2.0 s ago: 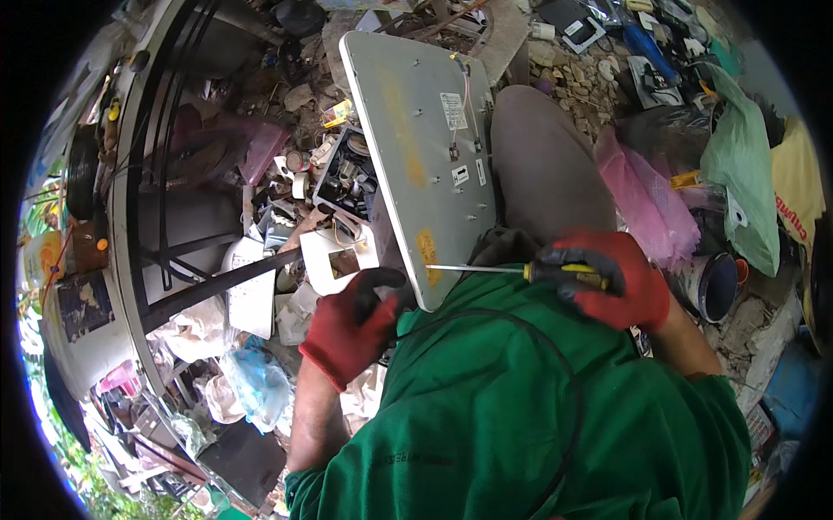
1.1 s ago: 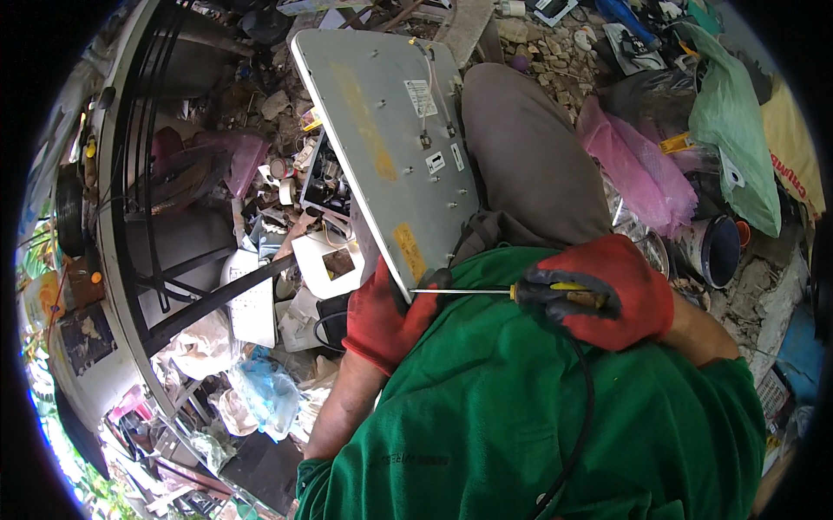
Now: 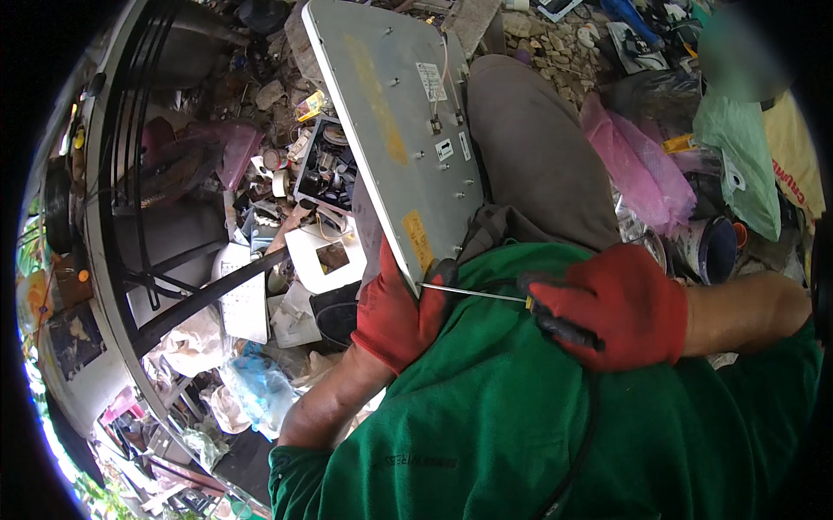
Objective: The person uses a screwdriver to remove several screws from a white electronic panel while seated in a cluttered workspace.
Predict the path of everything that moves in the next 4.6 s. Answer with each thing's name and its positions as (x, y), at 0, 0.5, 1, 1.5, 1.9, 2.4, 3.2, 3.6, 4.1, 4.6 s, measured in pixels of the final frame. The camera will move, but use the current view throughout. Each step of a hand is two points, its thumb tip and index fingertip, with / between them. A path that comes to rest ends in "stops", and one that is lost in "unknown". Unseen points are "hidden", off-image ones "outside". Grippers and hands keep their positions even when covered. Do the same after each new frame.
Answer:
white electronic panel: (401, 133) (403, 132) (409, 127) (410, 112) (412, 113) (427, 97) (418, 63) (497, 105) (471, 146) (482, 142)
black and yellow screwdriver: (532, 303) (538, 287) (544, 282) (579, 265) (563, 258) (550, 233) (560, 207) (694, 196) (642, 157) (628, 176)
left hand: (436, 284)/(387, 221) (435, 278)/(395, 222) (437, 264)/(386, 203) (430, 254)/(386, 206) (438, 254)/(387, 202) (466, 272)/(434, 215) (349, 227)/(344, 174) (238, 156)/outside (431, 83)/(437, 38) (443, 109)/(431, 47)
right hand: (571, 320)/(541, 285) (552, 315)/(545, 298) (569, 277)/(547, 285) (601, 300)/(587, 262) (596, 267)/(618, 258) (592, 260)/(593, 240) (638, 273)/(643, 163) (710, 303)/(763, 198) (662, 247)/(689, 175) (679, 240)/(631, 188)

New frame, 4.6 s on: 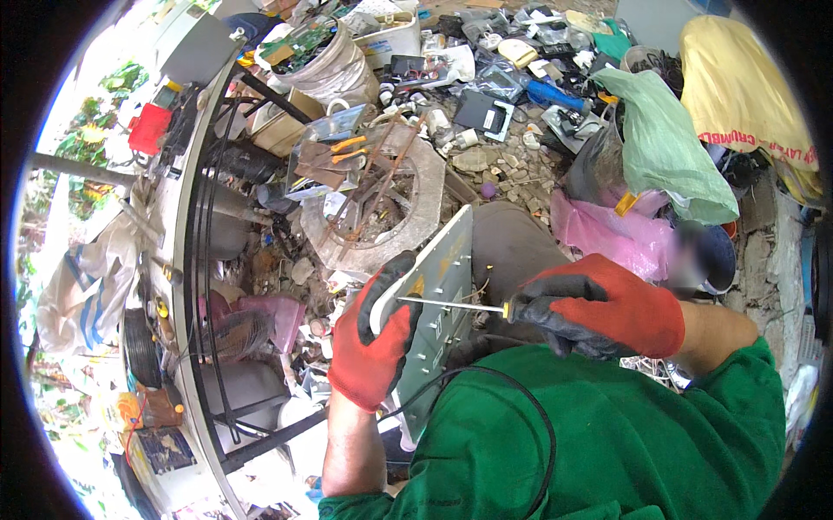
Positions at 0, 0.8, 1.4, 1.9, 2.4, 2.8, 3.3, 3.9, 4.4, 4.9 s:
white electronic panel: (433, 318) (448, 303) (448, 301) (450, 301) (449, 298) (449, 300) (450, 303) (445, 306) (449, 300) (449, 301)
black and yellow screwdriver: (509, 311) (526, 325) (527, 322) (527, 320) (531, 313) (524, 318) (528, 311) (523, 303) (527, 297) (507, 294)
left hand: (405, 310)/(393, 267) (423, 308)/(413, 265) (425, 308)/(413, 264) (426, 307)/(415, 262) (428, 310)/(416, 264) (425, 309)/(414, 264) (429, 306)/(419, 263) (423, 295)/(420, 267) stops
right hand: (556, 332)/(521, 313) (571, 376)/(533, 338) (574, 377)/(530, 338) (576, 377)/(531, 337) (567, 344)/(536, 330) (558, 339)/(535, 309) (551, 339)/(528, 308) (572, 324)/(546, 329) (564, 327)/(538, 296) (549, 325)/(522, 299)

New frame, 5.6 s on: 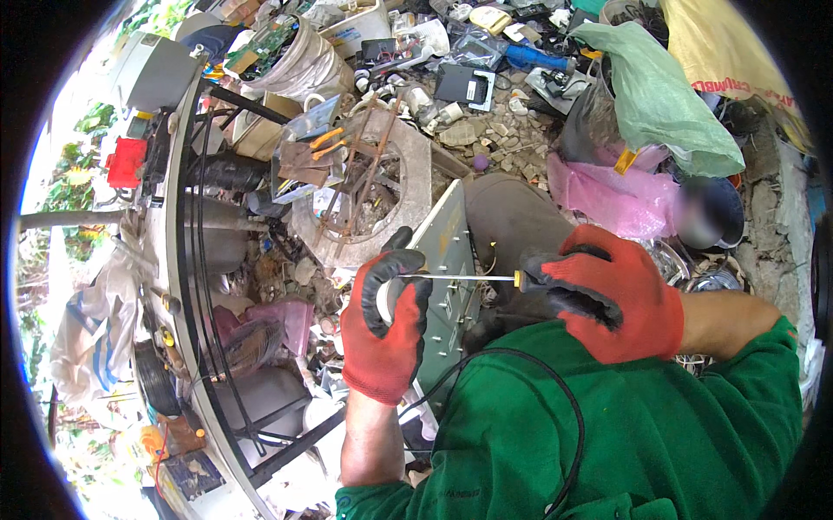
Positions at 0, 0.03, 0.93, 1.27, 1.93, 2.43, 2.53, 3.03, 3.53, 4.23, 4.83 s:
white electronic panel: (439, 294) (437, 294) (431, 289) (433, 289) (429, 289) (427, 292) stops
black and yellow screwdriver: (519, 278) (518, 278) (502, 261) (505, 260) (499, 256) (494, 245) (496, 247) (494, 253) (489, 258) stops
left hand: (414, 282)/(404, 250) (414, 281)/(403, 249) (399, 280)/(386, 244) (397, 278)/(385, 243) (393, 275)/(380, 245) (393, 277)/(381, 248) (393, 280)/(381, 250) (395, 281)/(384, 254) (385, 284)/(372, 253) (384, 278)/(374, 254) (384, 278)/(369, 247)
right hand: (570, 315)/(550, 278) (570, 312)/(550, 280) (584, 272)/(553, 235) (588, 283)/(560, 229) (576, 272)/(552, 221) (576, 261)/(548, 214) (577, 265)/(548, 223) (567, 278)/(546, 237) (560, 279)/(533, 228) (571, 272)/(534, 205) (554, 282)/(531, 241)

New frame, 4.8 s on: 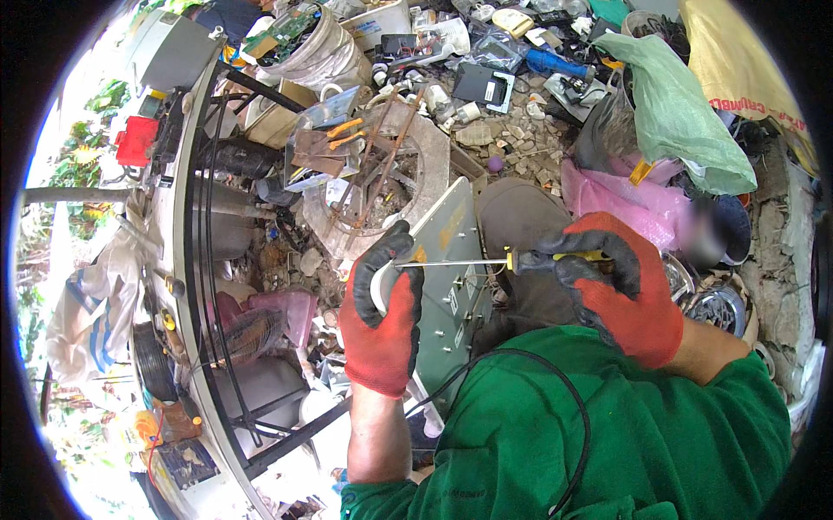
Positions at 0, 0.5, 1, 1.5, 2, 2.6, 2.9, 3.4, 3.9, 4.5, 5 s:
white electronic panel: (440, 291) (437, 292) (432, 293) (429, 295) (426, 298) (416, 294) (414, 293) (412, 298) (397, 305) (310, 409) (460, 322)
black and yellow screwdriver: (513, 261) (504, 256) (496, 250) (491, 251) (496, 253) (474, 241) (465, 238) (451, 232) (434, 231) (278, 381) (346, 338)
left hand: (402, 275)/(387, 243) (399, 272)/(384, 241) (392, 272)/(378, 246) (388, 272)/(374, 243) (393, 270)/(377, 241) (378, 263)/(364, 240) (376, 263)/(362, 240) (373, 251)/(360, 229) (364, 259)/(352, 237) (273, 351)/(255, 311) (407, 340)/(387, 320)
right hand: (576, 288)/(555, 246) (584, 277)/(559, 222) (571, 273)/(547, 223) (563, 269)/(538, 224) (564, 283)/(546, 251) (546, 255)/(510, 219) (532, 260)/(506, 231) (477, 237)/(464, 235) (488, 237)/(443, 215) (385, 379)/(264, 359) (358, 340)/(319, 327)

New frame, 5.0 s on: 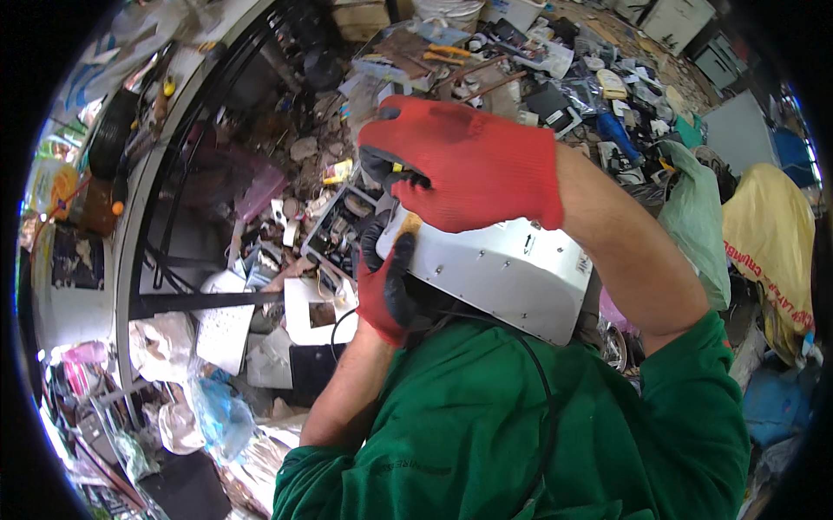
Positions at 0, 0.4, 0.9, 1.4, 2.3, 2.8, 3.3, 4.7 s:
white electronic panel: (495, 240) (490, 271) stops
black and yellow screwdriver: (397, 178) (332, 215) (306, 246) hidden hidden hidden hidden hidden
left hand: (410, 240)/(398, 211) (357, 274)/(347, 245) (353, 265)/(346, 256) (345, 264)/(337, 247) (344, 258)/(305, 211) (336, 283)/(304, 240) (355, 256)/(309, 211) (358, 261)/(310, 214)
right hand: (410, 187)/(375, 151) (362, 229)/(326, 206) (341, 244)/(326, 227) (340, 248)/(335, 226) (345, 270)/(334, 250) (343, 267)/(328, 248) (348, 273)/(331, 256) (360, 274)/(335, 259)

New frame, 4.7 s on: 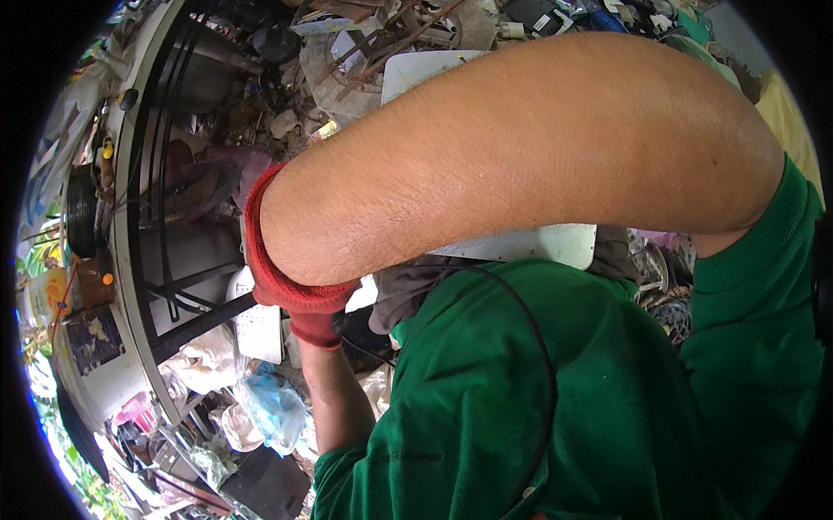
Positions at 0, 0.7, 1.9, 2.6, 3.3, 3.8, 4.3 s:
black and yellow screwdriver: hidden hidden (495, 142) (472, 154) (363, 231) (317, 259) hidden
left hand: (348, 236)/(286, 204) (333, 246)/(303, 223) (116, 309)/(110, 304) (152, 308)/(134, 283) (390, 276)/(377, 246) (388, 277)/(376, 255) (371, 279)/(347, 255)
right hand: (335, 265)/(309, 254) (340, 256)/(308, 248) (550, 139)/(533, 114) (545, 153)/(521, 111) (390, 234)/(326, 214) (351, 251)/(324, 237) (378, 227)/(359, 206)

